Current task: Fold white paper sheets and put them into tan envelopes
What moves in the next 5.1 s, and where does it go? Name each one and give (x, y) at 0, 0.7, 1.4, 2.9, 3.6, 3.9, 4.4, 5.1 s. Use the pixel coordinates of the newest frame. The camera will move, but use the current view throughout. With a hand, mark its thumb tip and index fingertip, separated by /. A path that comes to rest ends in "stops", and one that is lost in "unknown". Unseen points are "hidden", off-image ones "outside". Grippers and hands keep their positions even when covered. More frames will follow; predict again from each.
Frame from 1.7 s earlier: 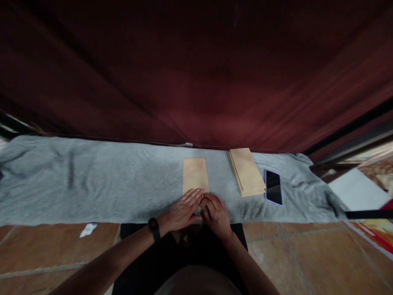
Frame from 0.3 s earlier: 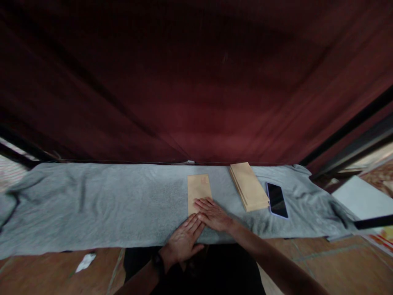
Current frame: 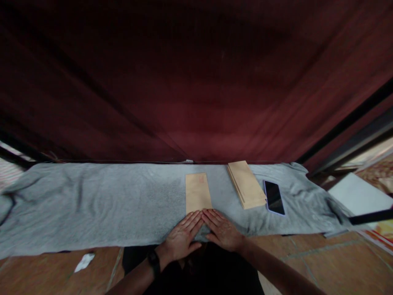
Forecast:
left hand: (199, 244)/(205, 220) (202, 193)/(206, 184) (196, 231)/(202, 216) (193, 232)/(199, 222) (189, 233)/(195, 220) (190, 233)/(195, 219) (201, 237)/(201, 219) (197, 237)/(200, 219)
right hand: (207, 236)/(202, 217) (210, 237)/(204, 219) (210, 236)/(204, 220) (208, 218)/(206, 216) (210, 230)/(208, 217) (211, 230)/(208, 217) (211, 229)/(208, 217) (207, 231)/(204, 218)

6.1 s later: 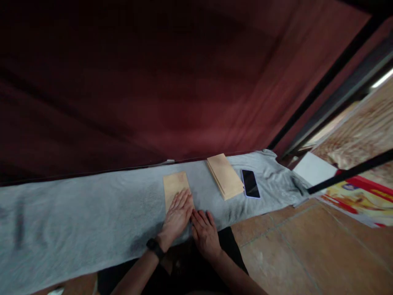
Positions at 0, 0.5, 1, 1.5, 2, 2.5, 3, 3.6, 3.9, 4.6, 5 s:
left hand: (190, 209)/(192, 196) (185, 209)/(191, 196) (185, 238)/(187, 220) (184, 239)/(186, 220) (189, 245)/(186, 221) (187, 244)/(186, 221) (181, 244)/(184, 220) (179, 238)/(178, 219) (194, 208)/(195, 196) (190, 220)/(193, 205) (183, 241)/(185, 221)
right hand: (193, 228)/(190, 215) (192, 228)/(190, 215) (190, 227)/(189, 215) (185, 234)/(184, 217) (184, 204)/(179, 193) (182, 191)/(181, 181) (182, 238)/(180, 220) (191, 231)/(189, 216) stops

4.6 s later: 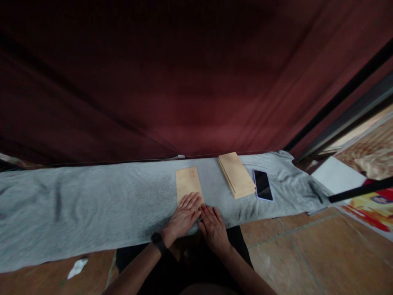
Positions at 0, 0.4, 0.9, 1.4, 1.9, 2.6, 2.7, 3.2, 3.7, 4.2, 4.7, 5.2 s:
left hand: (199, 213)/(202, 199) (192, 232)/(194, 214) (187, 234)/(189, 215) (188, 234)/(188, 215) (188, 234)/(185, 214) (195, 230)/(195, 213) (193, 230)/(194, 213) (194, 231)/(194, 213) (192, 232)/(185, 213) (200, 210)/(200, 196) (203, 195)/(200, 182) (201, 197)/(202, 186)

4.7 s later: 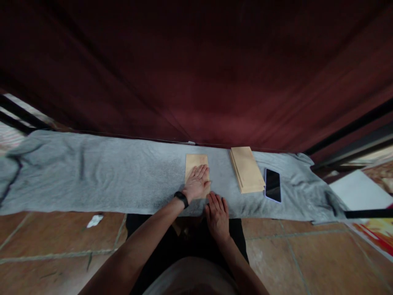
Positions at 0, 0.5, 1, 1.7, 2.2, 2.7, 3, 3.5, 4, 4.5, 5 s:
left hand: (210, 182)/(209, 170) (207, 184)/(210, 174) (204, 188)/(205, 179) (198, 211)/(202, 198) stops
right hand: (208, 207)/(208, 195) (209, 207)/(208, 196) (208, 207)/(208, 196) (208, 207)/(207, 195) (201, 206)/(200, 193) (203, 183)/(202, 173) (193, 187)/(188, 178) (193, 173)/(193, 163) (210, 186)/(209, 180) unknown

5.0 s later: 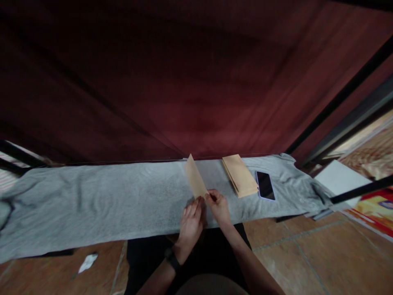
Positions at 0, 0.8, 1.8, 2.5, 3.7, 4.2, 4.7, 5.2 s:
tan paper envelope: (196, 179) (192, 190) stops
left hand: (202, 213)/(204, 199) (195, 206)/(194, 206) (187, 211)/(186, 207) (201, 186)/(202, 178) (201, 233)/(202, 213) (209, 225)/(206, 209) stops

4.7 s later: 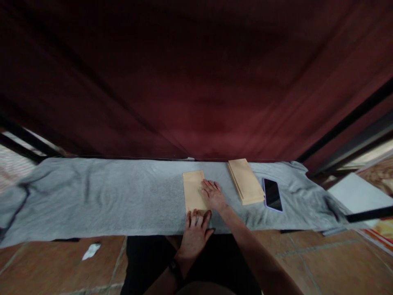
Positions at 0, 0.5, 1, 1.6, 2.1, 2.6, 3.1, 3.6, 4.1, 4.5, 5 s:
left hand: (213, 229)/(211, 213) (212, 230)/(209, 215) (215, 231)/(210, 214) (211, 229)/(209, 215) (208, 209)/(208, 197) (208, 190)/(207, 181) (207, 220)/(212, 207) (198, 220)/(208, 214) (196, 222)/(209, 217) (204, 226)/(207, 213) (192, 228)/(192, 213)
right hand: (204, 192)/(201, 184) (210, 216)/(203, 211) (190, 196)/(185, 191) (208, 209)/(203, 199) (214, 223)/(207, 213) (214, 220)/(207, 212) (214, 219)/(207, 212) (215, 221)/(208, 214) (215, 222)/(208, 214) (212, 223)/(206, 212) (210, 208)/(208, 199)

